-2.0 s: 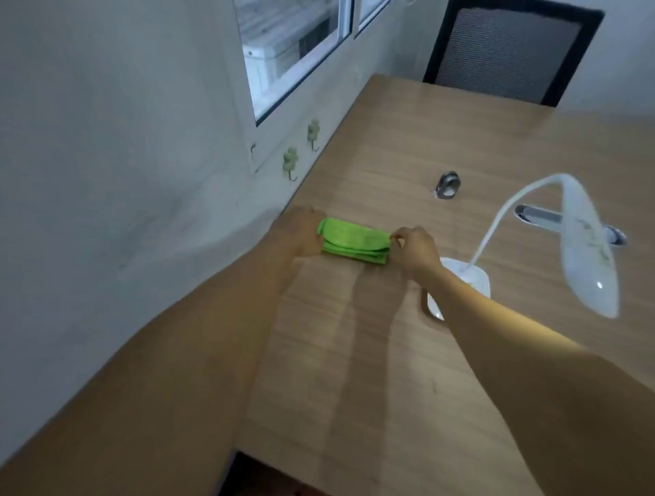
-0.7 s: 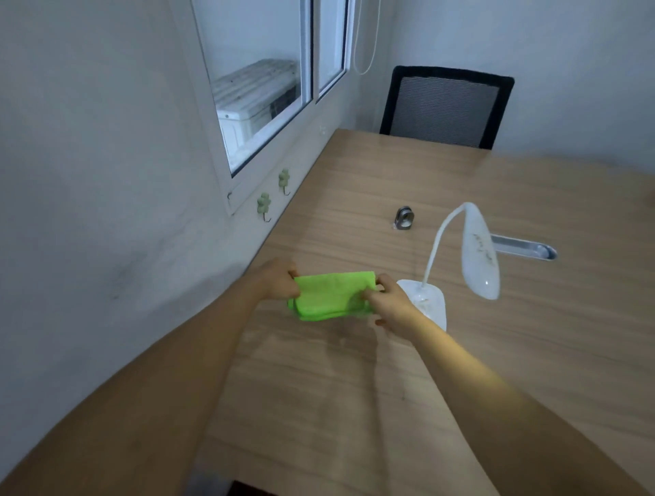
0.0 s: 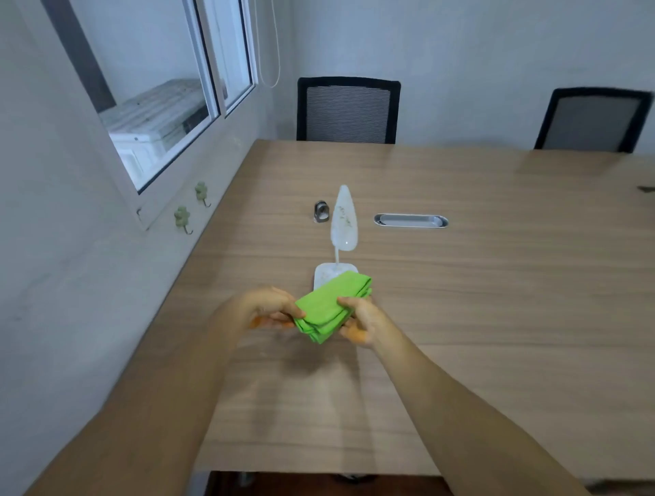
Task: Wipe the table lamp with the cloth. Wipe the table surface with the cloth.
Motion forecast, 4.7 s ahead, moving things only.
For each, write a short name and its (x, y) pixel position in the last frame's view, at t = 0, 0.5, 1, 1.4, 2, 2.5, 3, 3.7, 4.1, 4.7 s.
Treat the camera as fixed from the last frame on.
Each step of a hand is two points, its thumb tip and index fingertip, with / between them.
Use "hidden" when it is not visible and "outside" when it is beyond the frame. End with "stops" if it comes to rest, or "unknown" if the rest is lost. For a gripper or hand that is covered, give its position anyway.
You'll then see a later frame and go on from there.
green folded cloth: (332, 305) (402, 249) (356, 189) (360, 239) (333, 228) (349, 224) (355, 227) (383, 230) (362, 283) (336, 297)
left hand: (303, 319)/(304, 314) (309, 199)/(298, 209) (347, 191)/(350, 191) (346, 188)/(352, 188) (346, 189)/(354, 191) (348, 190)/(354, 187) (350, 190)/(355, 188) (350, 189)/(353, 188) (303, 260)/(294, 249) (253, 332)/(246, 311)
right hand: (337, 303)/(335, 292) (403, 245)/(394, 236) (401, 204)/(369, 175) (410, 244)/(369, 231) (371, 229)/(340, 221) (395, 225)/(357, 210) (402, 242)/(367, 212) (414, 255)/(395, 224) (386, 297)/(368, 275) (358, 307)/(343, 295)

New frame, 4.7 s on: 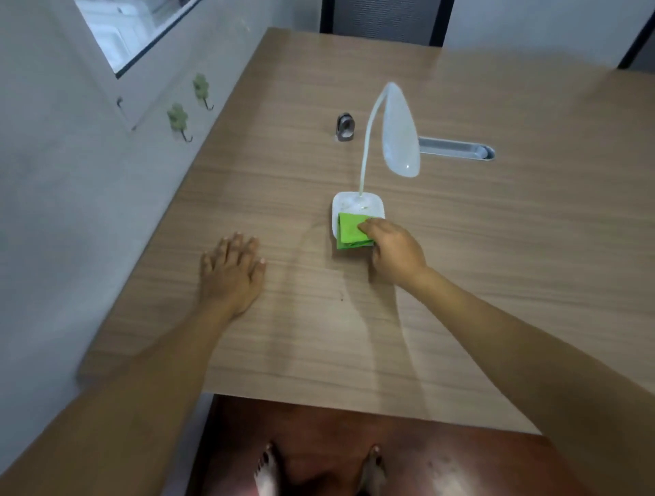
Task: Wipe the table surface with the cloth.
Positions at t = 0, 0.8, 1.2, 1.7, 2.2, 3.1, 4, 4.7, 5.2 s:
green folded cloth: (355, 231) (371, 222) (394, 223) (398, 240) (398, 228) (330, 193) (309, 202) (342, 193) (369, 201)
right hand: (380, 245)/(363, 230) (397, 236)/(381, 218) (408, 235)/(392, 217) (412, 263)/(395, 244) (411, 243)/(401, 220) (346, 210)/(345, 204) (325, 190)/(322, 187) (358, 211)/(356, 205) (395, 222)/(382, 206)

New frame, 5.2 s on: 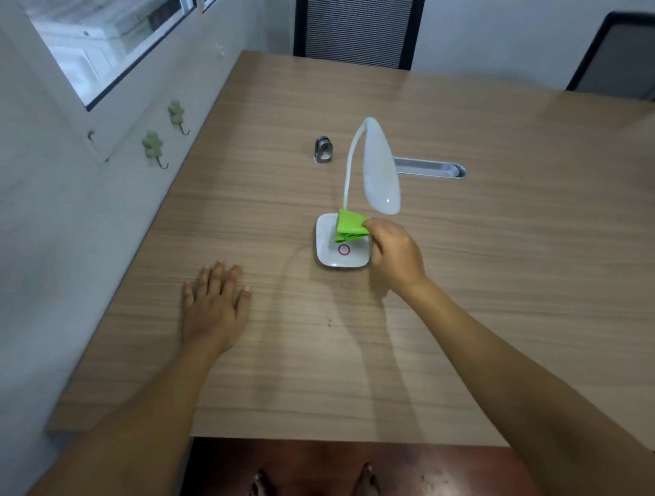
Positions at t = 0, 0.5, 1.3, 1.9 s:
green folded cloth: (352, 226) (357, 230) (260, 215) (269, 216)
right hand: (378, 245)/(365, 230) (379, 244)/(372, 229) (282, 233)/(276, 231) (260, 234)/(260, 214)

